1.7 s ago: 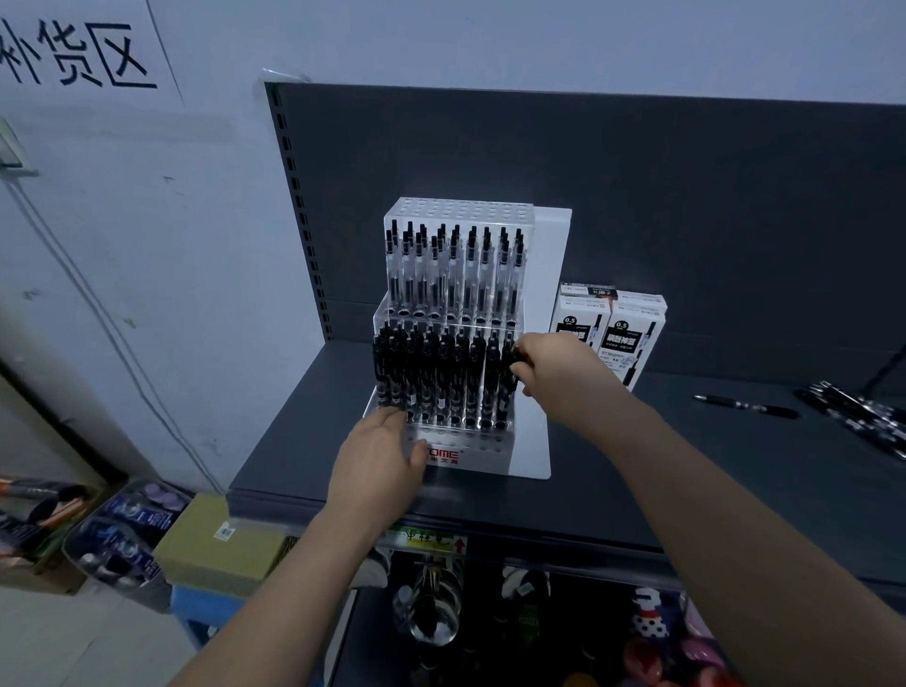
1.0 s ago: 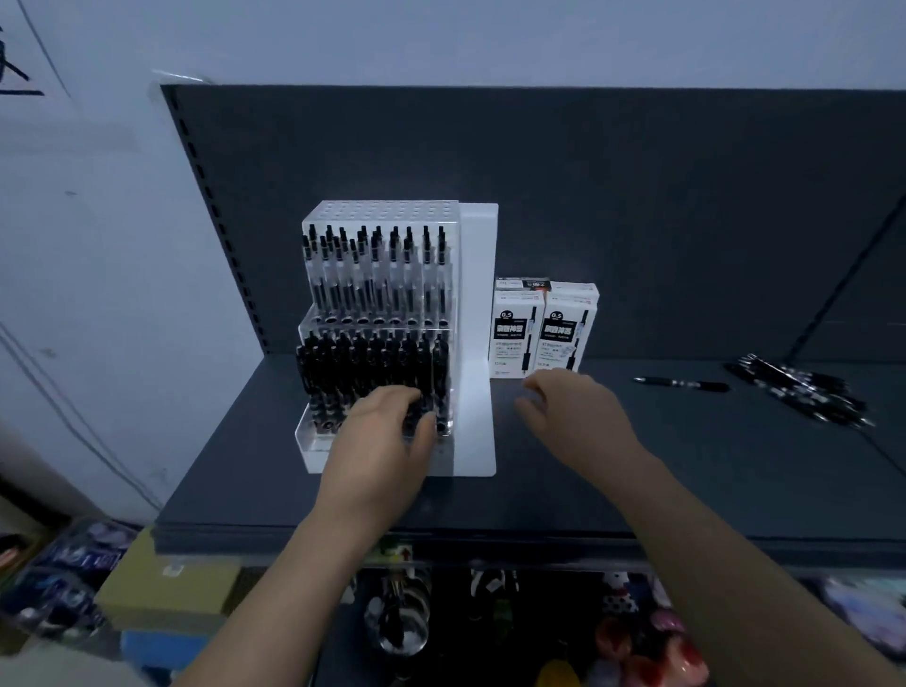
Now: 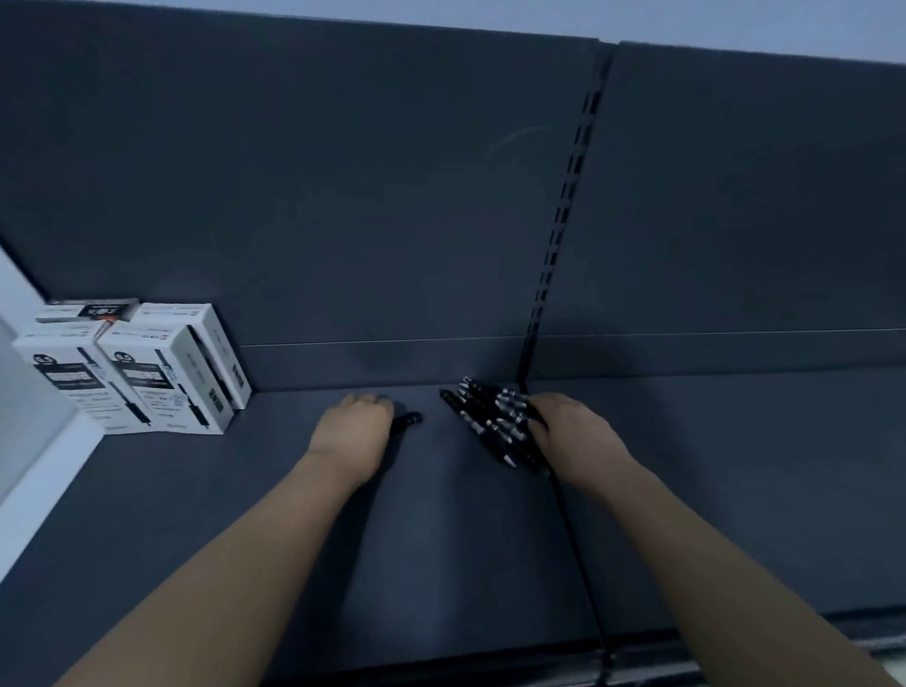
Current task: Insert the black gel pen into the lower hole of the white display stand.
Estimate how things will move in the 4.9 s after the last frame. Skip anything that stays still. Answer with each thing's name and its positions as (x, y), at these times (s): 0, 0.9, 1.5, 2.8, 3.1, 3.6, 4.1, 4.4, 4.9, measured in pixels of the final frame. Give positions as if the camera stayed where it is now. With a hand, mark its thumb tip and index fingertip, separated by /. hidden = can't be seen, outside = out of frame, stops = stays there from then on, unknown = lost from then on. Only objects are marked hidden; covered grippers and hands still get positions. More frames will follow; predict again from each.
bunch of black gel pens: (484, 425) (471, 457) (414, 439) outside outside outside outside outside outside
bunch of black gel pens: (510, 416) (509, 429) (499, 425) (363, 424) stops
left hand: (372, 430)/(388, 412) (481, 427)/(477, 426) (443, 397)/(448, 415) outside outside outside outside outside outside
right hand: (535, 417)/(527, 413) (508, 425)/(521, 439) (503, 417)/(516, 423) outside outside outside outside outside outside

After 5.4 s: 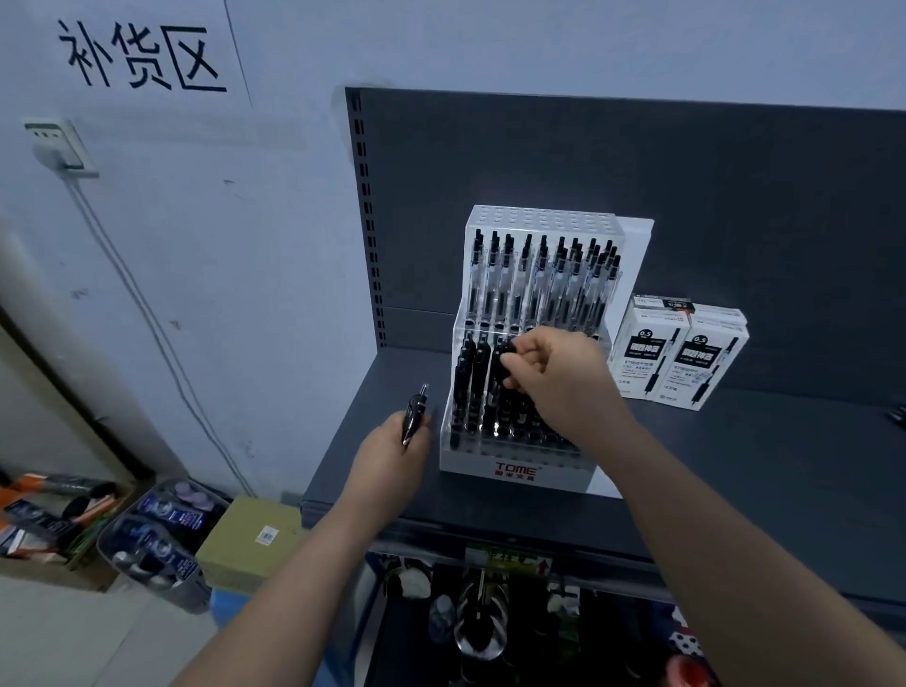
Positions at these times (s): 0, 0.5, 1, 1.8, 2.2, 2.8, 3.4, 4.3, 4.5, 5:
bunch of black gel pens: (413, 421) (422, 421) (429, 430) (434, 427) (449, 421) hidden hidden hidden hidden hidden
black gel pen: hidden hidden hidden hidden hidden (550, 377) (512, 396) hidden hidden hidden
left hand: (424, 419)/(424, 437) (434, 418)/(427, 438) (452, 426)/(460, 448) (448, 424)/(449, 417) (454, 423)/(451, 453) (461, 447)/(452, 423) (460, 450)/(452, 428) (621, 456)/(604, 428) (754, 468)/(717, 452) outside/(904, 456)
right hand: (510, 352)/(524, 370) (494, 358)/(507, 372) (481, 402)/(489, 420) (505, 364)/(529, 385) (480, 406)/(492, 419) (561, 355)/(550, 345) (522, 384)/(532, 399) (692, 452)/(691, 416) (823, 478)/(822, 434) outside

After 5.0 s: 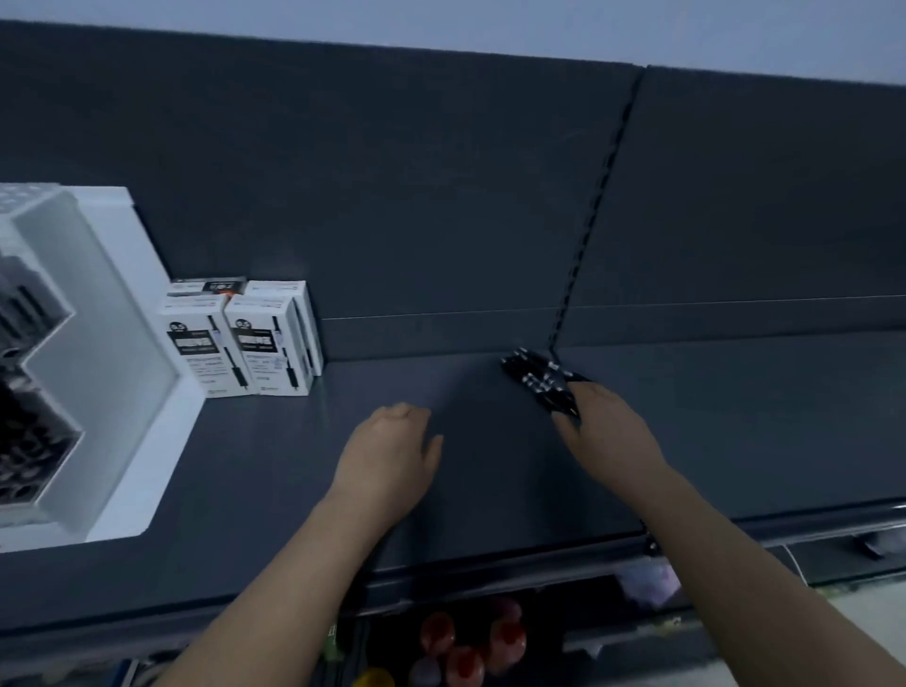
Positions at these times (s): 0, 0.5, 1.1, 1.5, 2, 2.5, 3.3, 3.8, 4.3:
bunch of black gel pens: (544, 382) (536, 373) (574, 389) (523, 355) (362, 378) (55, 448) outside outside outside
black gel pen: hidden hidden hidden hidden (406, 361) (136, 400) outside outside hidden
left hand: (440, 426)/(429, 412) (474, 385)/(463, 385) (547, 374)/(558, 362) (531, 374)/(523, 381) (388, 400)/(383, 410) (85, 473)/(89, 483) outside outside outside
right hand: (554, 411)/(564, 401) (535, 390)/(568, 363) (600, 375)/(592, 366) (580, 342)/(570, 344) (406, 356)/(412, 365) (145, 391)/(141, 392) outside outside outside

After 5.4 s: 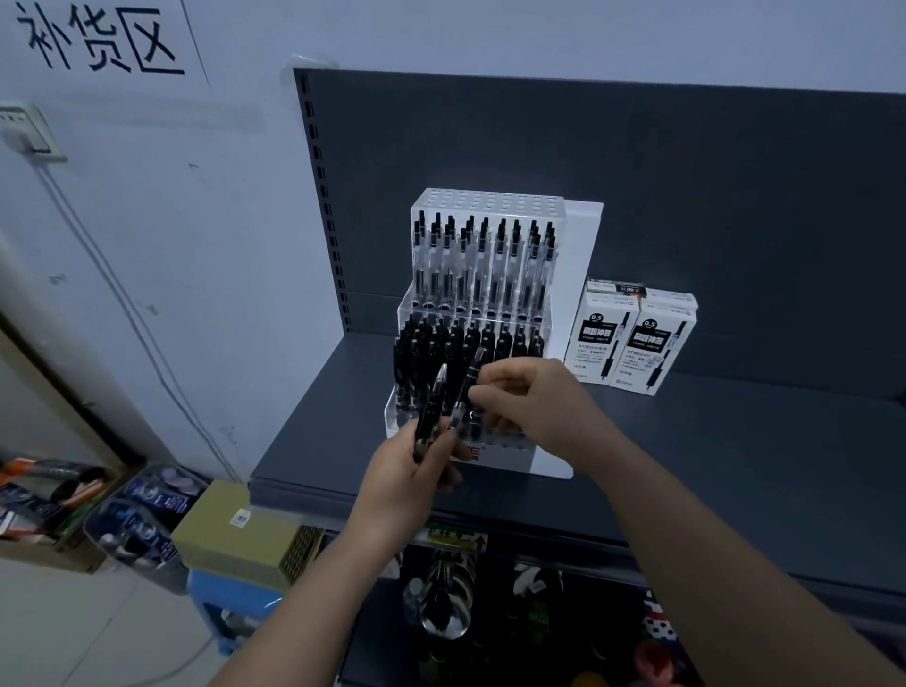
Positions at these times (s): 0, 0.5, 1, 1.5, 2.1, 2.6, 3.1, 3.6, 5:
bunch of black gel pens: (429, 418) (421, 417) (424, 413) (456, 429) (449, 407) hidden hidden hidden hidden
black gel pen: (466, 392) (525, 363) (500, 393) hidden hidden hidden hidden hidden hidden
black gel pen: hidden hidden hidden (513, 406) (555, 369) (521, 381) hidden hidden hidden
black gel pen: hidden hidden hidden hidden hidden (445, 424) (464, 409) (513, 410) (532, 397)
left hand: (450, 426)/(460, 442) (424, 426)/(430, 448) (436, 425)/(446, 433) (480, 434)/(478, 457) (455, 410)/(461, 408) (445, 430)/(450, 410) (466, 418)/(464, 441) (515, 425)/(514, 455) (434, 427)/(419, 419)
right hand: (474, 393)/(475, 393) (530, 348)/(540, 348) (492, 383)/(514, 403) (534, 389)/(533, 389) (555, 366)/(561, 371) (524, 367)/(547, 379) (506, 400)/(513, 415) (524, 407)/(521, 400) (533, 391)/(545, 390)

